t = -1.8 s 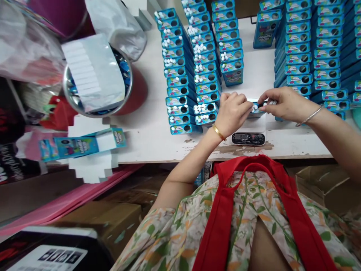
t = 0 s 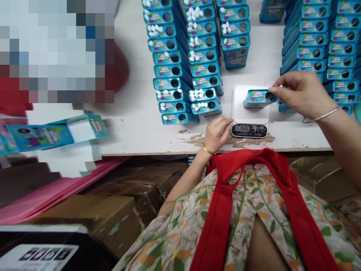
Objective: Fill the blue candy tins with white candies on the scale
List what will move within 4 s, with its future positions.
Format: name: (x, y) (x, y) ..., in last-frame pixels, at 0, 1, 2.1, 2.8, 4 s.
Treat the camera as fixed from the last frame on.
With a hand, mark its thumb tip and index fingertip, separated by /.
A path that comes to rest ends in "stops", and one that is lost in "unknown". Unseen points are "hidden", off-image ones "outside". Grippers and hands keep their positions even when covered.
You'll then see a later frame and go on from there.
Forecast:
blue candy tin: (261, 98) (261, 98) (282, 8) stops
blue candy tin: (236, 48) (236, 48) (236, 48) (241, 51) (260, 101)
handful of white candies: (278, 90) (279, 92) (284, 144) (283, 141) (275, 148)
left hand: (232, 124)/(235, 122) (234, 128)/(236, 127) (277, 15)/outside (248, 60)/(243, 62) (229, 136)/(227, 136)
right hand: (269, 91)/(272, 93) (275, 94)/(278, 97) (283, 136)/(276, 130) (279, 132)/(273, 126) (273, 140)/(271, 142)

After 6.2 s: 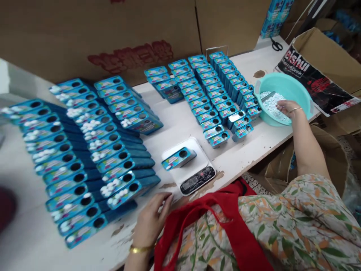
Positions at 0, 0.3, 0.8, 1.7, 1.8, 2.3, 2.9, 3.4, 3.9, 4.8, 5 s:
blue candy tin: (178, 158) (178, 158) (178, 158) (178, 158) (178, 158) (178, 158) (178, 158) (178, 158) (178, 158) (172, 93) (169, 92)
handful of white candies: (280, 106) (244, 108) (183, 149) (186, 148) (186, 149) (179, 154) (208, 157) (219, 171) (221, 171) (226, 167) (227, 167)
left hand: (172, 195)/(174, 194) (173, 196)/(175, 197) (173, 203)/(176, 203) (172, 197)/(175, 198) (173, 196)/(176, 197) (172, 197)/(175, 197) (172, 196)/(175, 197) (174, 186)/(164, 167) (194, 169)/(185, 147) (174, 97)/(172, 88) (168, 99)/(161, 89)
right hand: (277, 100)/(283, 100) (237, 106)/(242, 104) (179, 153)/(178, 154) (183, 145)/(180, 144) (183, 146)/(181, 145) (172, 153)/(176, 148) (202, 155)/(201, 149) (211, 164)/(216, 163) (213, 164)/(217, 165) (220, 160)/(222, 164) (220, 160)/(222, 164)

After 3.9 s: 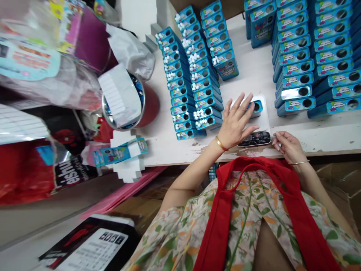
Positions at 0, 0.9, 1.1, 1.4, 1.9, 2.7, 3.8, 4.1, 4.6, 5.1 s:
blue candy tin: (253, 108) (261, 38) stops
blue candy tin: (225, 63) (225, 63) (227, 62) (229, 61) (256, 109) (250, 111) stops
handful of white candies: (279, 145) (284, 143) (284, 143) (284, 143) (274, 131) (252, 105) hidden hidden hidden outside
left hand: (258, 128)/(258, 103) (260, 43)/(262, 29) (254, 43)/(252, 29) (233, 68)/(232, 67) (258, 112)/(256, 111) (222, 138)/(223, 136) (260, 128)/(266, 101) (247, 117)/(259, 91) (236, 117)/(247, 104) (223, 122)/(230, 111)
right hand: (276, 133)/(275, 136) (281, 133)/(278, 138) (281, 133)/(279, 138) (280, 133)/(279, 137) (282, 145)/(281, 141) (246, 103)/(256, 106) (285, 103)/(271, 99) outside outside outside

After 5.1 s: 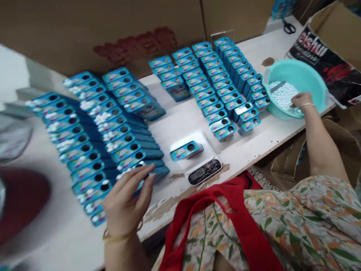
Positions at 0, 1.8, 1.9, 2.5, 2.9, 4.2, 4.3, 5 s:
blue candy tin: (186, 151) (186, 151) (186, 151) (186, 151) (186, 151) (186, 151) (186, 151) (179, 100)
handful of white candies: (293, 106) hidden hidden hidden (208, 123) (208, 154) (201, 153) (221, 161)
left hand: (156, 175)/(156, 164) (178, 190)/(181, 184) (178, 189)/(181, 184) (180, 187)/(183, 182) (184, 190)/(187, 186) (181, 187)/(185, 186) (180, 187)/(185, 185) (180, 107)/(178, 98)

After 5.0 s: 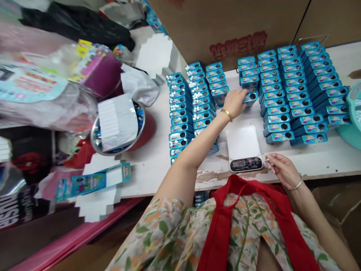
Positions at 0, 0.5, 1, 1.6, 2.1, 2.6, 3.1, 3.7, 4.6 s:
blue candy tin: (249, 98) (249, 90) stops
blue candy tin: (220, 94) (223, 94) (243, 130) (243, 140) stops
handful of white candies: (270, 163) (266, 164) (267, 173) (269, 174) (258, 136) (252, 136) hidden hidden hidden
left hand: (246, 104)/(248, 96) (230, 95)/(227, 90) (244, 132)/(243, 132) (224, 159)/(220, 155) (220, 167)/(219, 170) (219, 167)/(219, 170) (220, 166)/(219, 166) (248, 156)/(244, 138) (222, 151)/(230, 140)
right hand: (268, 158)/(267, 159) (265, 158)/(262, 159) (265, 169)/(264, 166) (266, 172)/(266, 167) (252, 138)/(251, 137) (251, 138)/(246, 136) unknown

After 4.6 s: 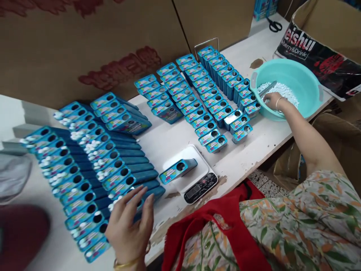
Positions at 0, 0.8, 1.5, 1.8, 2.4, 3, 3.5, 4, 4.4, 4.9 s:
blue candy tin: (177, 172) (177, 172) (177, 172) (177, 172) (177, 172) (177, 172) (177, 172) (177, 172) (177, 172) (177, 134)
handful of white candies: hidden (188, 147) (183, 154) (182, 157) (177, 164) (182, 158) (177, 163) (185, 158) (189, 158) (216, 177)
left hand: (152, 198)/(146, 187) (159, 216)/(161, 209) (163, 217)/(167, 209) (165, 213)/(169, 206) (168, 211)/(172, 204) (169, 209)/(175, 202) (172, 207)/(177, 199) (170, 208)/(176, 201) (169, 208)/(172, 199) (174, 143)/(172, 131)
right hand: (265, 104)/(264, 102) (186, 152)/(186, 148) (181, 160)/(176, 159) (184, 163)/(177, 161) (174, 164)/(174, 165) (180, 159)/(182, 160) (175, 164)/(178, 165) (181, 160)/(188, 156) (183, 161)/(193, 155) (208, 176)/(213, 174)

